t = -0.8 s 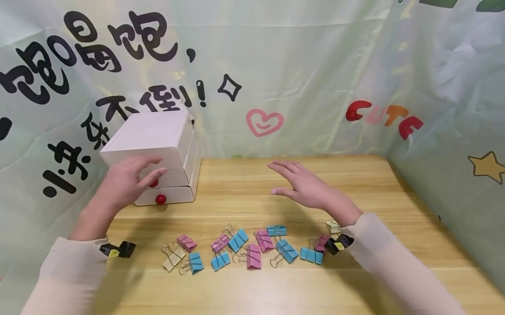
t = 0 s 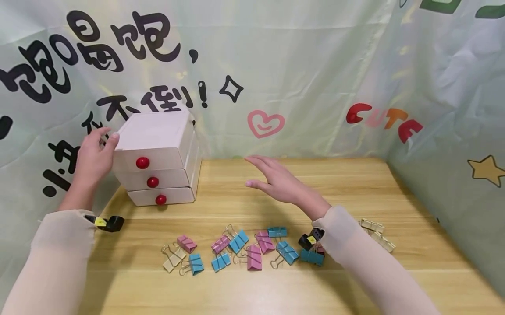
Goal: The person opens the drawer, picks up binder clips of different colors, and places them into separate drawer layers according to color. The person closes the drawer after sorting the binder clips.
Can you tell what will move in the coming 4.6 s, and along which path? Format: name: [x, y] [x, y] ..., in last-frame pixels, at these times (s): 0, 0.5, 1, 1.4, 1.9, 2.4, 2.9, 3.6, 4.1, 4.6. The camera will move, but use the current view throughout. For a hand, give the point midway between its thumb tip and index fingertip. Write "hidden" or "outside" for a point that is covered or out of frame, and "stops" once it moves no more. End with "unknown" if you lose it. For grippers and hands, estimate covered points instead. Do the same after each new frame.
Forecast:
white three-drawer box with red knobs: [156, 157] [157, 156] [161, 158] [166, 160] [172, 161] [182, 163] [191, 164] [203, 164] [216, 164] [230, 163]
white top drawer with red knob: [144, 160] [144, 160] [150, 161] [157, 162] [167, 163] [180, 165] [190, 167] [205, 167] [218, 167] [233, 167]
left hand: [114, 130] [115, 136] [120, 139] [135, 140] [146, 144] [158, 147] [168, 150] [185, 153] [201, 151] [216, 149]
right hand: [249, 171] [234, 166] [226, 163] [219, 160] [202, 150] [194, 145] [197, 152] [214, 152] [229, 153] [244, 151]

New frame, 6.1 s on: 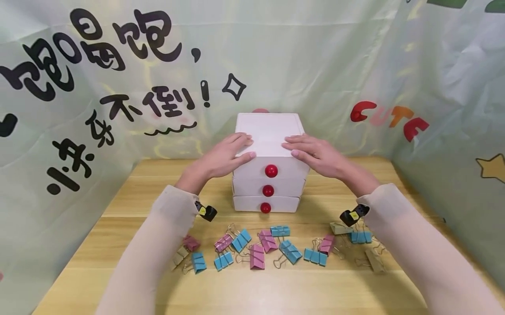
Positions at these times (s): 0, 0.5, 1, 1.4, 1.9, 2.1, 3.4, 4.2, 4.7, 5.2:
white top drawer with red knob: [271, 167] [278, 166] [279, 169] [279, 169] [279, 169] [279, 169] [280, 175] [281, 179] stops
left hand: [257, 147] [264, 147] [268, 165] [279, 187] [286, 181] [287, 173] [288, 181] [286, 199] [259, 217] [242, 227]

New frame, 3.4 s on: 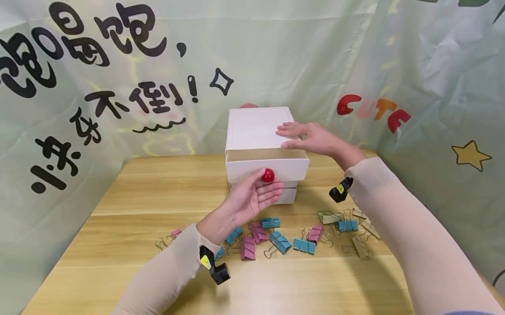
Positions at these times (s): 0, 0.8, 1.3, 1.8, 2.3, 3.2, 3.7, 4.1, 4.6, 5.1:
pink binder clip: [215, 236] [215, 236] [215, 236] [215, 236] [215, 236] [215, 233] [212, 236] [208, 235] [200, 231] [194, 224]
blue binder clip: [215, 253] [215, 253] [215, 253] [215, 253] [215, 253] [213, 252] [211, 254] [209, 253] [202, 246] [200, 240]
left hand: [275, 174] [274, 191] [247, 209] [231, 221] [228, 233] [226, 232] [226, 238] [221, 236] [208, 234] [201, 221]

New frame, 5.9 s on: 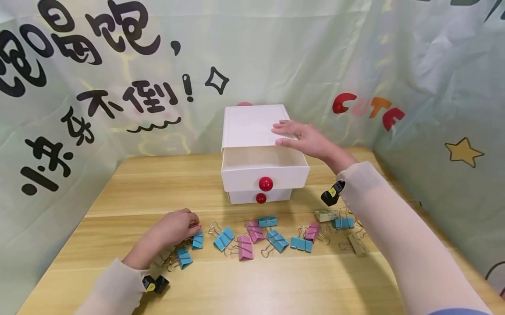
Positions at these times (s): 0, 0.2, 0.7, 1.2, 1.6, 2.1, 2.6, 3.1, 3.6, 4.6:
pink binder clip: [194, 229] [194, 228] [194, 213] [198, 187] [206, 172] [226, 159] [239, 157] [247, 163] [243, 165] [243, 165]
left hand: [202, 229] [201, 229] [202, 214] [208, 190] [215, 173] [234, 160] [247, 158] [253, 165] [234, 156] [190, 186]

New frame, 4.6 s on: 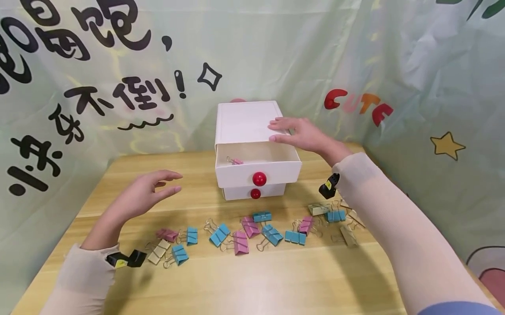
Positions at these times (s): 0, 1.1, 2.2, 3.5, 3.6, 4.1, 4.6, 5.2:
pink binder clip: [167, 234] [167, 234] [171, 232] [178, 215] [180, 212] [184, 201] [188, 189] [198, 169]
left hand: [185, 184] [184, 218] [179, 238] [184, 218] [185, 216] [189, 204] [194, 191] [202, 173]

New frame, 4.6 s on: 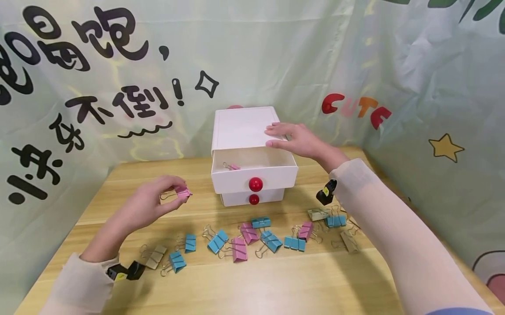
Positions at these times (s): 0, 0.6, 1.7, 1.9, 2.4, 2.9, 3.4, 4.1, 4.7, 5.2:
pink binder clip: [183, 194] [191, 174] [221, 154] [226, 152] [236, 153] [245, 156] [246, 168] stops
left hand: [190, 197] [197, 178] [225, 157] [230, 155] [240, 156] [249, 159] [254, 155] [247, 181] [243, 215] [246, 235]

